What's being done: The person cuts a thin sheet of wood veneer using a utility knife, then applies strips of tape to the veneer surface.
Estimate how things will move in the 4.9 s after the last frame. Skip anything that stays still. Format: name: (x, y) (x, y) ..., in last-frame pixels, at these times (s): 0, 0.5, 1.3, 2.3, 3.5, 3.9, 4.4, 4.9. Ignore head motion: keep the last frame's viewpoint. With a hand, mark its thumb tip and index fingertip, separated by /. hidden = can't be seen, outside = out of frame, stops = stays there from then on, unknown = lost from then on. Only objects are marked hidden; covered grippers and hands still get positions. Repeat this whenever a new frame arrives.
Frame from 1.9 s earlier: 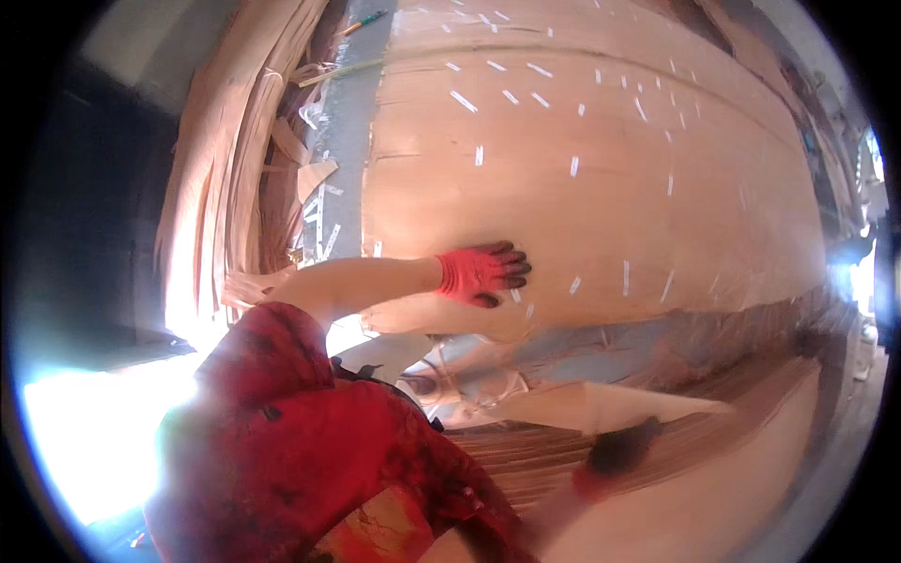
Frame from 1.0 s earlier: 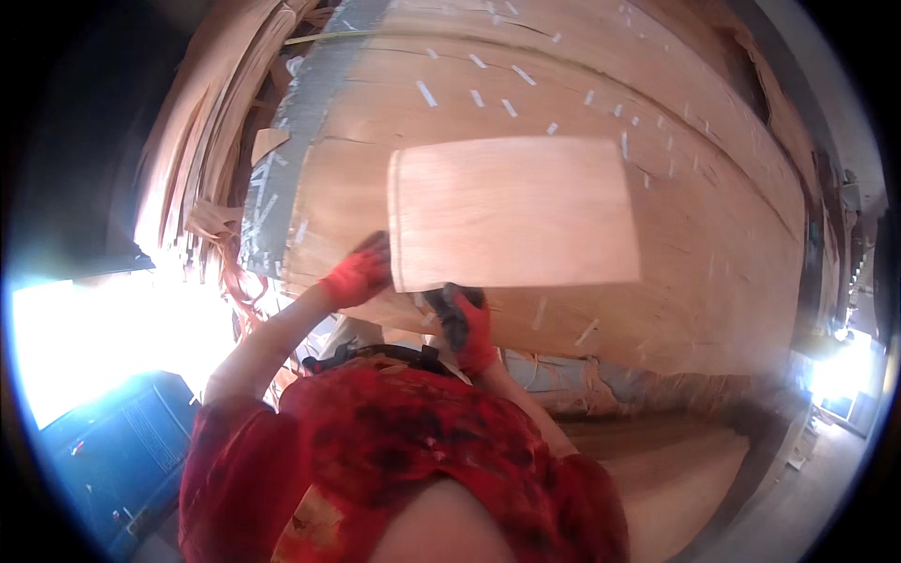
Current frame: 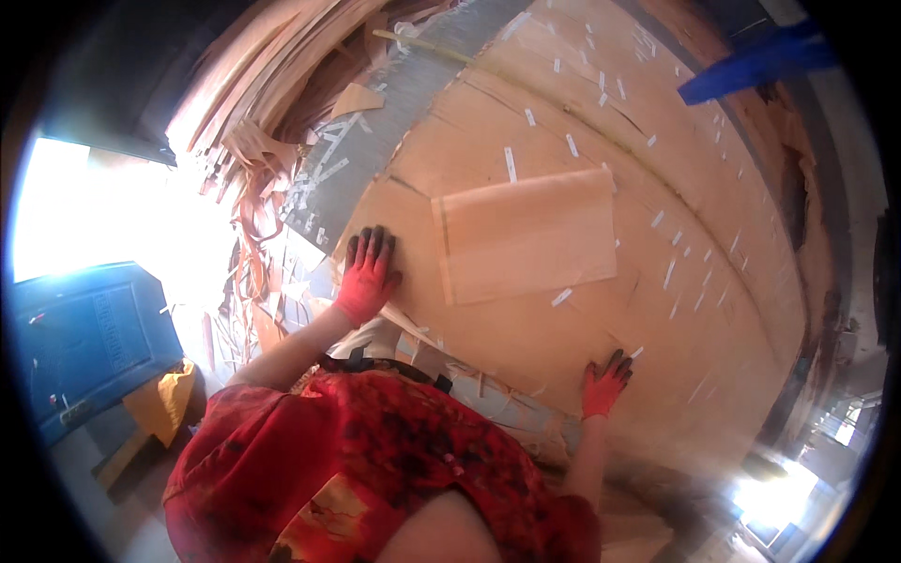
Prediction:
small rectangular veneer sheet: (527, 235) (527, 235) (527, 235) (527, 235) (522, 254) (526, 263) (528, 273) (512, 115)
green and yellow utility knife: outside outside outside hidden (566, 359) (561, 375) (604, 355) (702, 231)
long yellow measuring tape: (633, 158) (633, 158) (615, 117) (644, 147) stops
left hand: (396, 278)/(388, 238) (390, 150)/(375, 117) (423, 120)/(422, 87) (430, 113)/(424, 82) (433, 281)/(423, 271) (449, 278)/(459, 271) (448, 282)/(450, 294) (448, 45)/(465, 64)
right hand: (591, 366)/(623, 351) (659, 258)/(666, 241) (660, 165)/(664, 154) outside (552, 335)/(546, 330) (565, 353)/(554, 337) (619, 322)/(619, 295) (714, 187)/(700, 163)

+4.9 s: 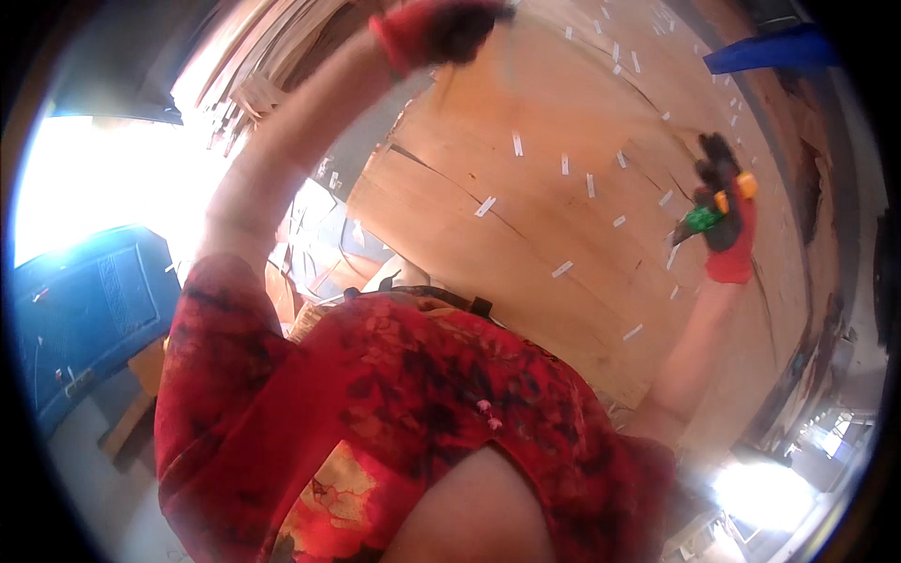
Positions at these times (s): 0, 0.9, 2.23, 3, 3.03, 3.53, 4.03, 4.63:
small rectangular veneer sheet: (542, 77) (520, 136) (500, 145) (517, 150) stops
green and yellow utility knife: (711, 211) (565, 268) (524, 242) (522, 240) (522, 240) (521, 238) (519, 241) (583, 201)
left hand: (489, 7)/(503, 26) (436, 121)/(423, 123) (426, 99)/(419, 92) (483, 165)/(479, 126) (484, 164)/(479, 126) (481, 165)/(478, 126) (521, 115)/(516, 79) (528, 92)/(517, 62)
right hand: (727, 171)/(716, 147) (593, 240)/(586, 231) (527, 242)/(523, 215) unknown

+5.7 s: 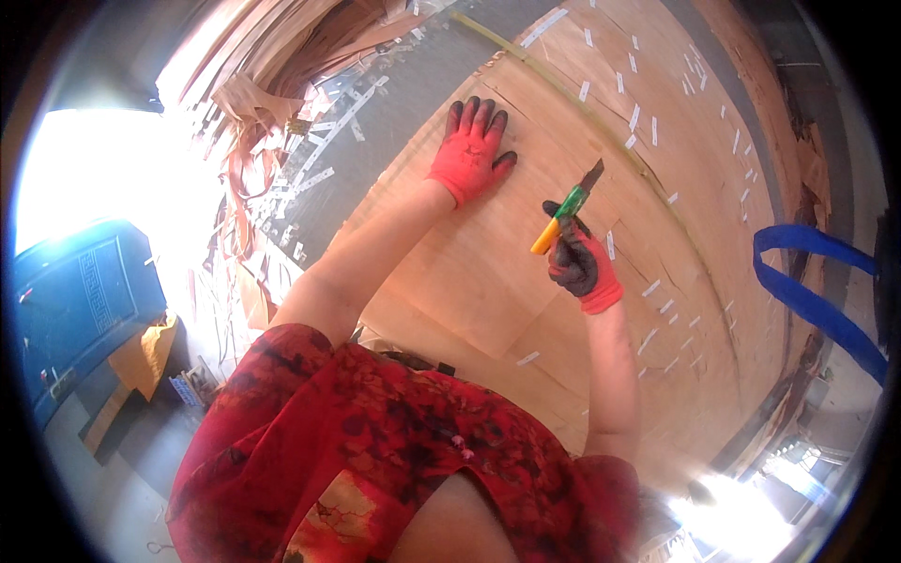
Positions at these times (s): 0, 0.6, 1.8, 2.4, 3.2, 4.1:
green and yellow utility knife: (567, 210) (581, 223) (590, 154) (612, 140) (509, 92) (512, 96)
left hand: (512, 156)/(502, 114) (512, 152)/(503, 114) (517, 147)/(510, 110) (520, 149)/(512, 104) (509, 133)/(497, 99) (507, 133)/(498, 102)
right hand: (572, 218)/(548, 207) (566, 237)/(561, 228) (583, 168)/(594, 162) (611, 135)/(598, 128) (514, 102)/(497, 75) (518, 105)/(510, 81)

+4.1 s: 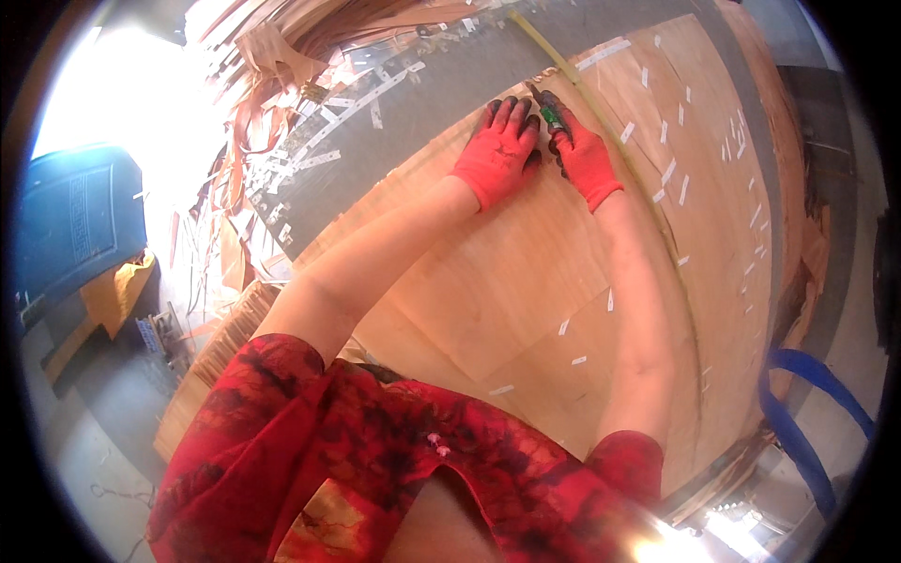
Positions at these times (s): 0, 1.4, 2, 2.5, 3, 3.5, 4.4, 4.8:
green and yellow utility knife: (552, 117) (595, 196) (598, 231) (593, 341) (609, 331) (535, 298) (537, 291) (498, 401)
left hand: (537, 155)/(536, 119) (523, 129)/(529, 109) (571, 196)/(578, 155) (572, 195)/(580, 157) (570, 194)/(579, 156) (575, 195)/(584, 158) (537, 273)/(559, 249) (541, 272)/(562, 248)
right hand: (556, 128)/(553, 100) (595, 205)/(591, 172) (598, 243)/(600, 210) (586, 355)/(596, 326) (610, 338)/(606, 312) (530, 312)/(550, 285) (532, 306)/(555, 279) (490, 406)/(511, 389)

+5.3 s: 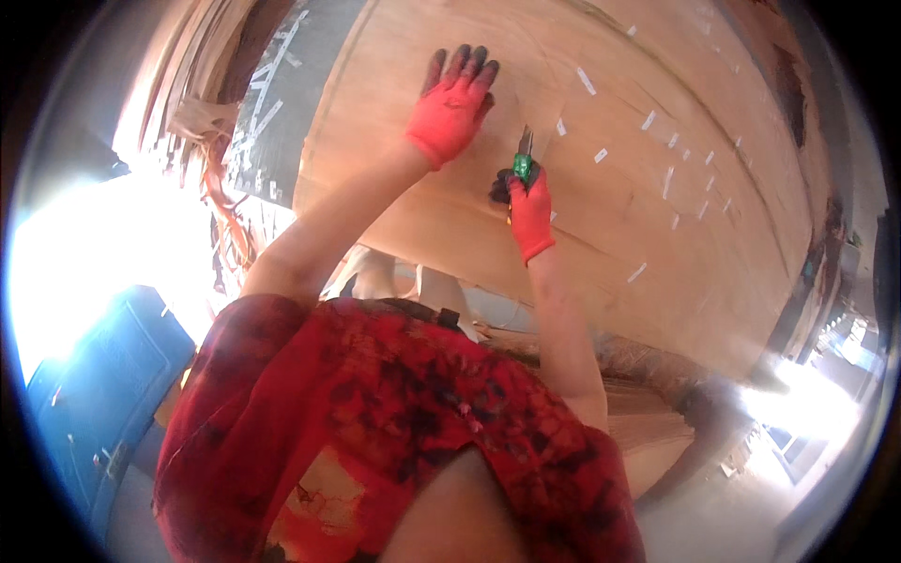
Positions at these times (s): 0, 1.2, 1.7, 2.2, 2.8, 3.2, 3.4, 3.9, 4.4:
green and yellow utility knife: (521, 169) (575, 192) (482, 194) (530, 242) (488, 176) (397, 164) (344, 161) (341, 164) (438, 188)
left hand: (485, 99)/(492, 65) (448, 127)/(449, 94) (456, 126)/(456, 95) (455, 126)/(456, 95) (359, 127)/(364, 102) (341, 134)/(355, 105) (341, 134)/(355, 104) (335, 139)/(351, 106) (331, 140)/(349, 106)
right hand: (511, 176)/(516, 163) (579, 204)/(564, 177) (486, 213)/(484, 178) (513, 255)/(529, 225) (475, 185)/(482, 170) (405, 177)/(396, 143) (359, 170)/(333, 152) (358, 171)/(332, 153) (454, 197)/(428, 175)

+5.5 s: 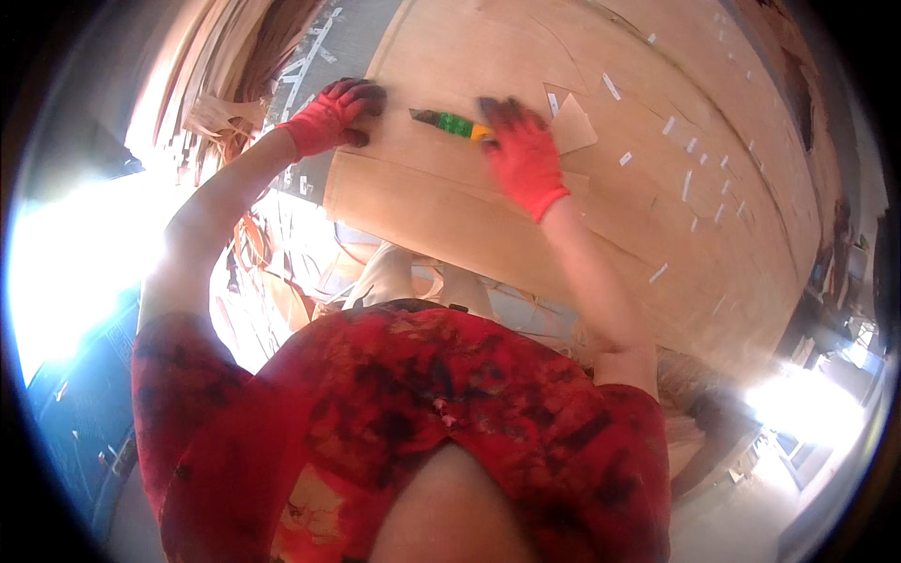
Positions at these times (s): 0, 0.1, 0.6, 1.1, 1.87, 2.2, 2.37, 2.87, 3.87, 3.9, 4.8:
triangular veneer scrap: (573, 127) (571, 113) (569, 198) (574, 196) (554, 185) (454, 308) (462, 309) hidden hidden hidden hidden
narrow veneer strip: (422, 170) (422, 170) (422, 170) (422, 170) (422, 170) (422, 170) (449, 180) (366, 236) hidden hidden hidden
right hand: (492, 140)/(487, 103) (537, 143)/(546, 108) (573, 235)/(593, 210) (565, 236)/(588, 214) (557, 215)/(568, 203) (487, 285)/(493, 266) (492, 249)/(507, 222) (480, 241)/(488, 219) (368, 138)/(380, 116) (362, 141)/(375, 119) (262, 80)/(278, 65)

